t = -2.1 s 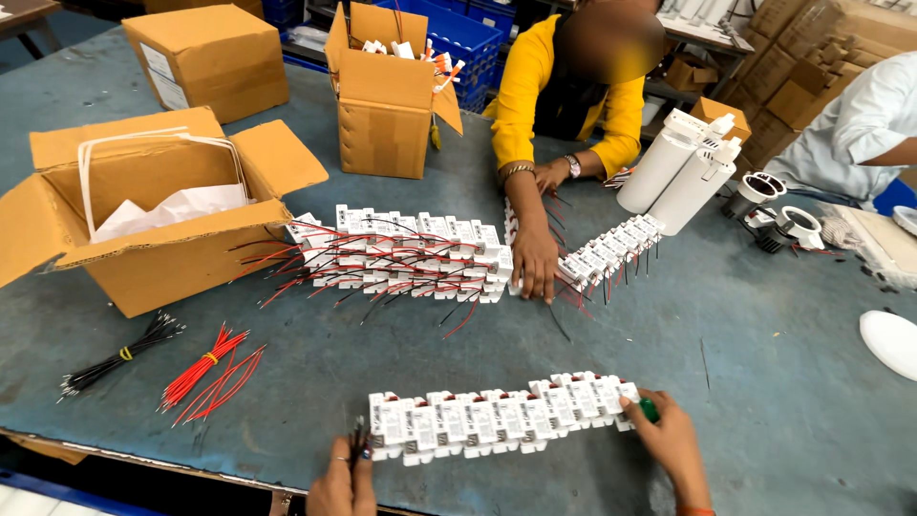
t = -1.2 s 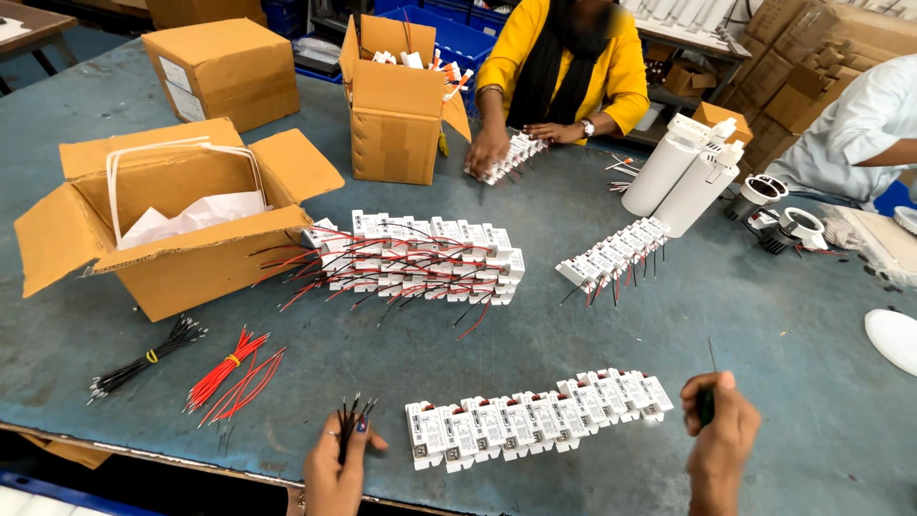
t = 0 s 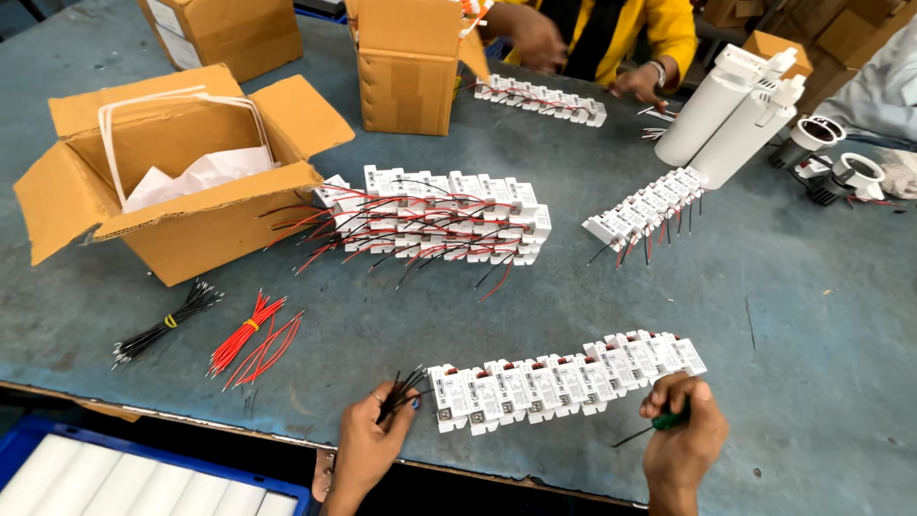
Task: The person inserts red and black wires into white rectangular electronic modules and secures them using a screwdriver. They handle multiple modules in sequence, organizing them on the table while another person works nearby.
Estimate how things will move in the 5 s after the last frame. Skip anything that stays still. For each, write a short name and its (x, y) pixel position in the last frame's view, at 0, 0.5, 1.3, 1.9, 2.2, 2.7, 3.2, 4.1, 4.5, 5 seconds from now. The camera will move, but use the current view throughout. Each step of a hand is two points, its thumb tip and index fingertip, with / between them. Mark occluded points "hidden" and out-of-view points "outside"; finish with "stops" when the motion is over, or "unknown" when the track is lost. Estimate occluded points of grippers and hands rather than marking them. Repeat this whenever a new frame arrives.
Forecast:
green-handled screwdriver: (663, 421) (580, 412) (572, 408) (574, 414) (571, 414) (575, 418) (485, 398) (473, 391) (470, 398) (467, 400)
small bunch of black wires: (397, 397) (397, 407) (399, 405) (400, 406) (395, 406) (404, 405) (404, 409) (417, 416) stops
left hand: (413, 402)/(411, 398) (413, 408)/(416, 400) (413, 407)/(415, 400) (410, 412)/(414, 401) (411, 405)/(411, 396) (417, 410)/(415, 405) (419, 417)/(415, 414) stops
right hand: (708, 390)/(678, 405) (635, 384)/(606, 407) (603, 375)/(582, 411) (611, 378)/(590, 404) (596, 385)/(574, 419) (610, 386)/(585, 413) (536, 352)/(517, 395) (512, 351)/(491, 380) (498, 357)/(498, 398) (491, 366)/(500, 404)

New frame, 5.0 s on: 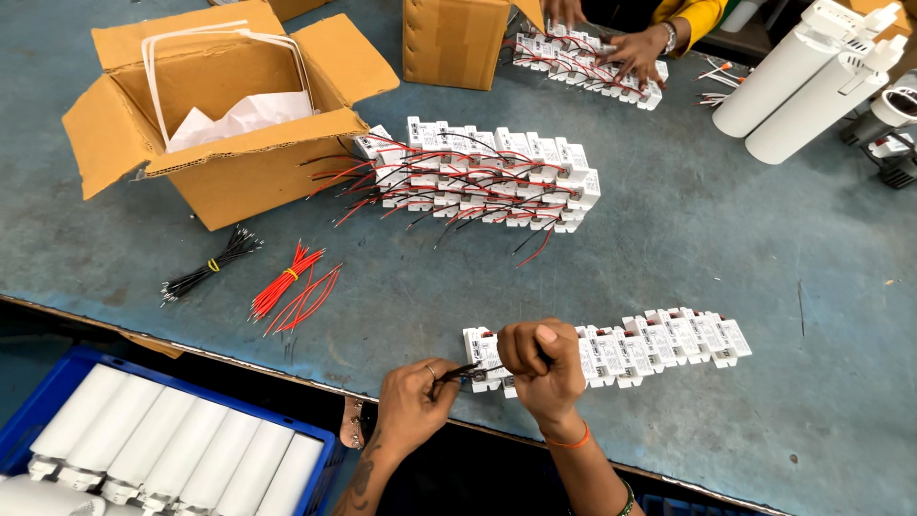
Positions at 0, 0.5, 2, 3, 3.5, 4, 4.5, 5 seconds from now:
green-handled screwdriver: (516, 364) (512, 361) (581, 370) (561, 363) (567, 360) (596, 370) (576, 370) (610, 360)
small bunch of black wires: (456, 374) (465, 374) (498, 402) (503, 384) (509, 382) (412, 373) (498, 396) (517, 380)
left hand: (454, 381)/(456, 372) (458, 382)/(462, 368) (507, 400)/(506, 400) (502, 387)/(505, 371) (505, 385)/(510, 370) (420, 382)/(417, 359) (515, 400)/(514, 391) (531, 383)/(524, 371)
right hand: (545, 331)/(549, 371) (540, 324)/(545, 364) (618, 336)/(613, 375) (587, 331)/(588, 371) (592, 330)/(591, 372) (630, 344)/(622, 382) (602, 341)/(598, 377) (649, 334)/(638, 371)

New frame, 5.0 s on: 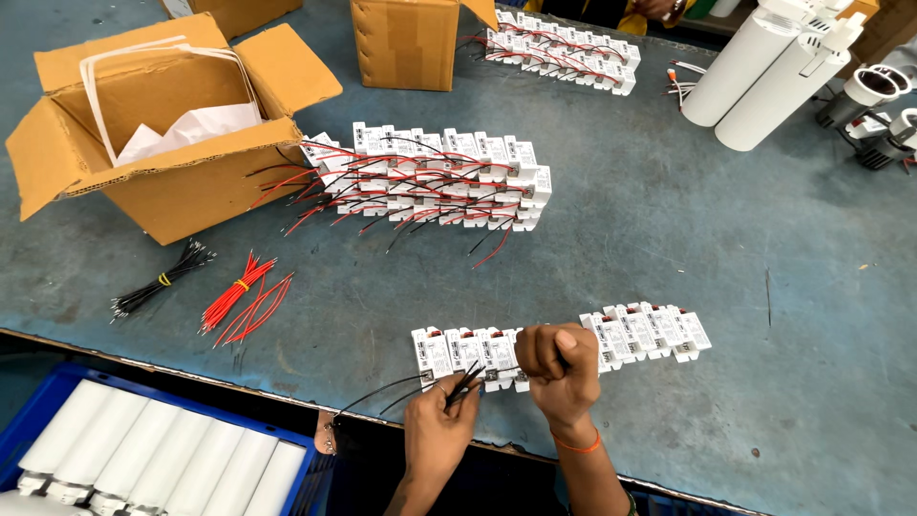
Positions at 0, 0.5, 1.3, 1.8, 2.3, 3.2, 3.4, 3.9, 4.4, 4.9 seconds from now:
green-handled screwdriver: (533, 364) (529, 362) (522, 353) (530, 359) (532, 361) (535, 359) (533, 360) (526, 359) (525, 359) (568, 361)
small bunch of black wires: (461, 387) (466, 383) (483, 373) (480, 378) (481, 379) (480, 378) (481, 377) (482, 378) (489, 378) (399, 390)
left hand: (474, 390)/(470, 377) (471, 388)/(470, 373) (481, 379)/(483, 368) (478, 384)/(479, 375) (472, 387)/(477, 375) (479, 382)/(477, 371) (479, 382)/(476, 370) (478, 382)/(478, 370) (482, 386)/(483, 375) (421, 388)/(422, 368)
right hand: (567, 336)/(564, 374) (558, 333)/(559, 371) (546, 324)/(551, 360) (557, 328)/(561, 364) (556, 331)/(561, 366) (564, 327)/(566, 364) (561, 329)/(563, 364) (550, 327)/(555, 364) (547, 329)/(551, 365) (600, 338)/(595, 373)

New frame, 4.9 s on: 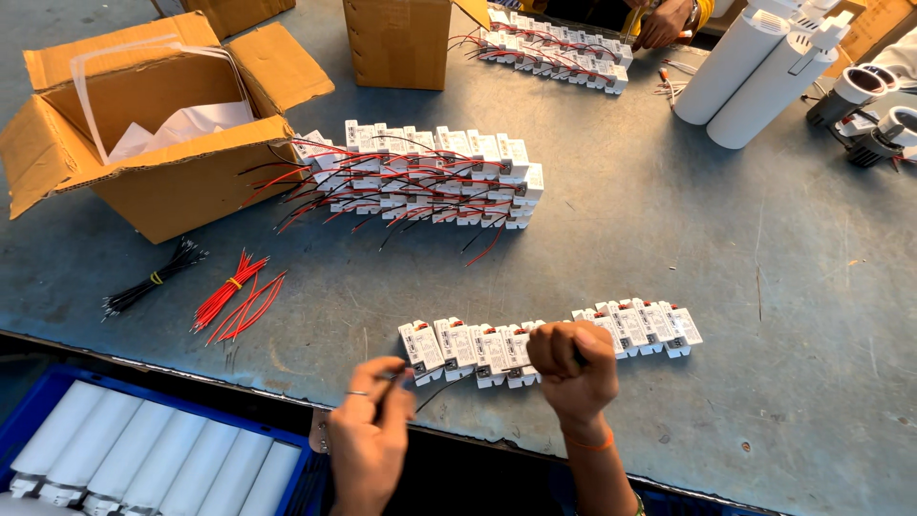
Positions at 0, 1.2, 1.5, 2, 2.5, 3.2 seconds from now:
small bunch of black wires: (387, 390) (493, 379) (498, 375) (499, 377) (507, 377) (511, 376)
left hand: (409, 388)/(411, 368) (497, 382)/(497, 369) (502, 379)/(501, 369) (502, 377)/(504, 367) (512, 381)/(513, 372) (514, 380)/(516, 372)
right hand: (583, 336)/(581, 372) (596, 332)/(594, 367) (591, 333)/(592, 369) (576, 330)/(579, 364) (603, 344)/(603, 375) (599, 344)/(603, 375)

